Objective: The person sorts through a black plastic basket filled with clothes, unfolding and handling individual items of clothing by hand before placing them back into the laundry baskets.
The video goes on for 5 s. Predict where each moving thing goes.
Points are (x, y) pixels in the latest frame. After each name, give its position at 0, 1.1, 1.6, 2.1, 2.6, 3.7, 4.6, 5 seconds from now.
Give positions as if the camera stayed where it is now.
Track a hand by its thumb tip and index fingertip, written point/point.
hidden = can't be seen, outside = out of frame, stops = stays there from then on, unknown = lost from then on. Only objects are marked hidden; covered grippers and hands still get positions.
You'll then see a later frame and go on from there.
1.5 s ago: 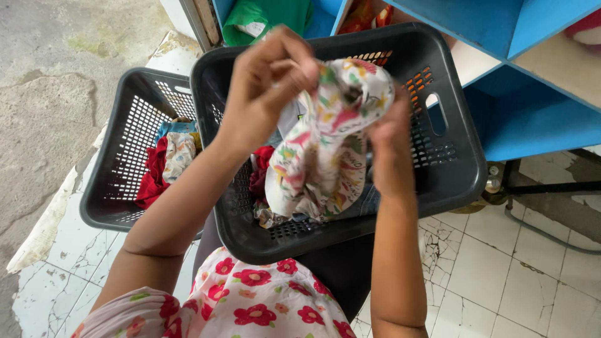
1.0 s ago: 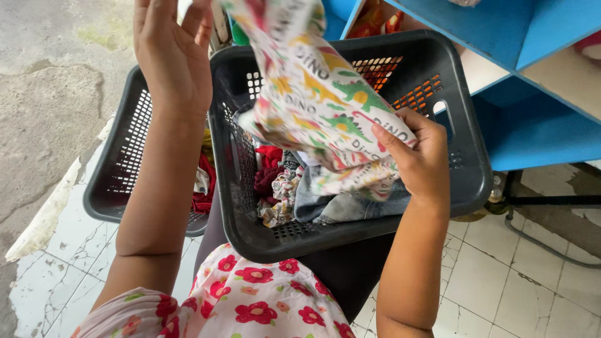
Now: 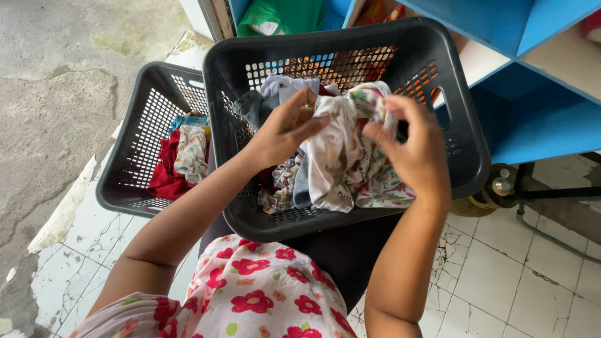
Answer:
white dinosaur-print shirt with green collar: (352, 150) (317, 119) (298, 113) (336, 112) (287, 102) (357, 104) (298, 127) (302, 128)
left hand: (323, 121)/(322, 109) (286, 97)/(295, 76) (250, 66)/(261, 32) (291, 108)/(298, 89) (272, 65)/(294, 62) (307, 165)/(303, 153) (275, 98)/(293, 102) (305, 112)/(280, 72)
right hand: (365, 130)/(389, 101) (326, 103)/(360, 55) (354, 110)/(356, 86) (404, 51)/(414, 40) (298, 113)/(310, 113) (471, 83)/(446, 67) (325, 114)/(345, 104) (347, 105)/(342, 126)

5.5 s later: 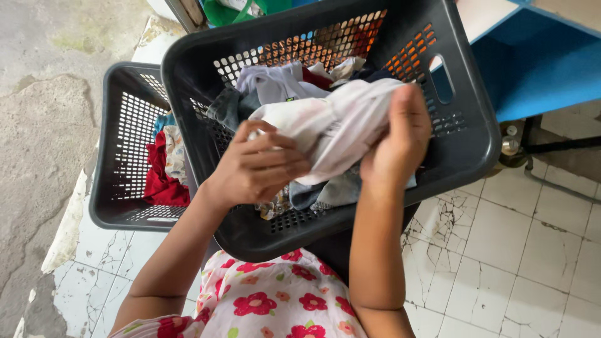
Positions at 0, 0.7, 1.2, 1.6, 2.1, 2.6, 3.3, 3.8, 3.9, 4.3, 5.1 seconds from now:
white dinosaur-print shirt with green collar: (333, 127) (296, 145) (245, 129) (270, 139) (272, 155) (246, 133) (292, 135) (256, 127) (261, 128) (247, 130) (261, 132)
left hand: (297, 172)/(305, 168) (273, 145)/(276, 132) (150, 76)/(153, 117) (170, 100)/(176, 125) (233, 101)/(247, 118) (213, 107)/(230, 101) (293, 153)/(274, 114) (185, 77)/(197, 94) (196, 88)/(208, 99) (216, 86)/(221, 75) (240, 97)/(231, 62)
right hand: (402, 92)/(386, 110) (332, 115)/(328, 120) (286, 159)/(296, 138) (346, 125)/(356, 117) (305, 146)/(301, 145) (293, 156)/(355, 66) (313, 121)/(314, 95) (333, 140)/(340, 128) (341, 132)/(348, 123) (262, 173)/(265, 156) (320, 133)/(325, 140)

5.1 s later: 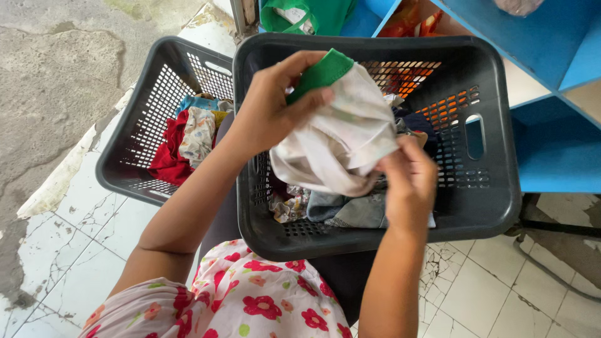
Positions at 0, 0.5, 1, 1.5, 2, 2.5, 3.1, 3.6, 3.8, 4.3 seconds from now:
white dinosaur-print shirt with green collar: (333, 130) (365, 154) (344, 153) (371, 163) (354, 158) (342, 136) (368, 131) (344, 130) (330, 107) (351, 125)
left hand: (330, 93)/(331, 59) (375, 169)/(344, 158) (345, 115)/(342, 135) (356, 141)/(348, 142) (342, 126)/(363, 122) (351, 150)/(357, 109) (359, 121)/(349, 106) (340, 126)/(329, 122) (298, 80)/(293, 86) (326, 111)/(316, 117)
right hand: (387, 146)/(386, 154) (410, 143)/(398, 167) (368, 159)/(392, 146) (436, 148)/(424, 137) (403, 133)/(401, 134) (358, 139)/(369, 135) (421, 113)/(435, 108) (357, 143)/(382, 128) (421, 140)/(433, 142) (374, 147)/(390, 147)

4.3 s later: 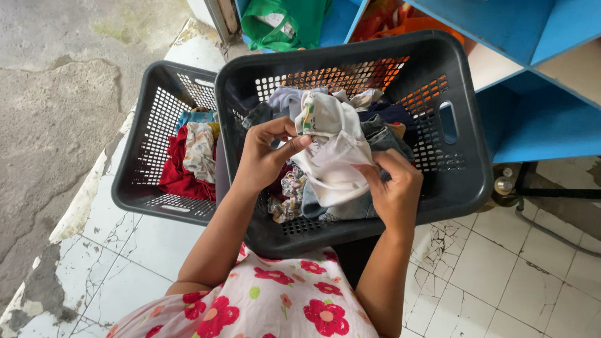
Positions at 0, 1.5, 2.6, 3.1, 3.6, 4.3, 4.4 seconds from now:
white dinosaur-print shirt with green collar: (331, 148) (321, 141) (351, 144) (353, 147) (337, 137) (352, 129) (352, 131)
left hand: (307, 141)/(299, 146) (286, 114)/(272, 120) (344, 168)/(342, 142) (347, 169)/(348, 154) (308, 52)/(269, 17) (332, 116)/(334, 119) (335, 116)/(331, 118)
right hand: (353, 163)/(367, 161) (364, 157)/(366, 161) (377, 146)/(385, 151) (336, 181)/(359, 146) (414, 163)/(409, 144) (392, 130)/(426, 111) (390, 132)/(426, 113)

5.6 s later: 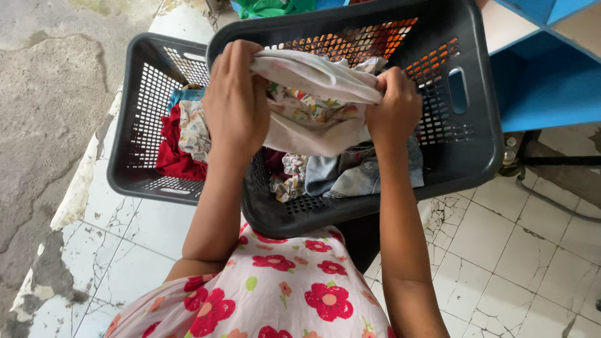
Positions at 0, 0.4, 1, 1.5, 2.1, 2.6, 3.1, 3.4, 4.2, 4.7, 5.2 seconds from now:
white dinosaur-print shirt with green collar: (315, 101) (330, 99) (339, 71) (326, 110) (380, 134) (340, 128) (381, 139) (342, 139) (340, 125) (368, 152) (346, 139)
left hand: (257, 81)/(256, 62) (261, 94)/(255, 65) (281, 77)/(281, 67) (300, 128)/(306, 125) (308, 141)/(326, 114) (325, 142)/(320, 90) (328, 139)/(330, 109) (320, 114)/(334, 108) (306, 132)/(299, 89) (346, 125)/(339, 121) (325, 110)/(326, 127)
right hand: (366, 82)/(383, 88) (419, 99)/(431, 90) (458, 103)/(458, 89) (345, 151)/(360, 114) (474, 109)/(473, 115) (350, 142)/(362, 124) (422, 136)/(434, 149) (393, 114)/(430, 103) (420, 127)/(429, 130) (426, 132)/(432, 134) (372, 134)/(375, 131)

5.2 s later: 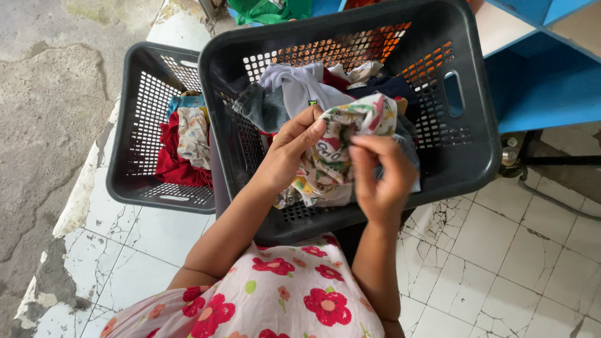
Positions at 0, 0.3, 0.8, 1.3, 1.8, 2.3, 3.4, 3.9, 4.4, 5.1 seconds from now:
white dinosaur-print shirt with green collar: (338, 146) (329, 150) (327, 150) (335, 159) (314, 161) (325, 148) (314, 128) (363, 140) (366, 127) (440, 136)
left hand: (317, 117)/(319, 135) (298, 117)/(314, 127) (320, 161)/(321, 138) (345, 161)/(323, 123) (310, 124)/(311, 113) (320, 133)/(311, 125) (197, 59)/(205, 90) (347, 151)/(324, 94) (358, 40)/(386, 34) (404, 124)/(397, 115)
right hand: (364, 140)/(367, 137) (338, 142)/(345, 132) (339, 144)/(340, 140) (379, 155)/(373, 152) (334, 157)/(346, 139) (345, 141)/(357, 120) (420, 118)/(417, 115) (398, 111)/(403, 104) (414, 113)/(428, 91) (508, 102)/(479, 77)

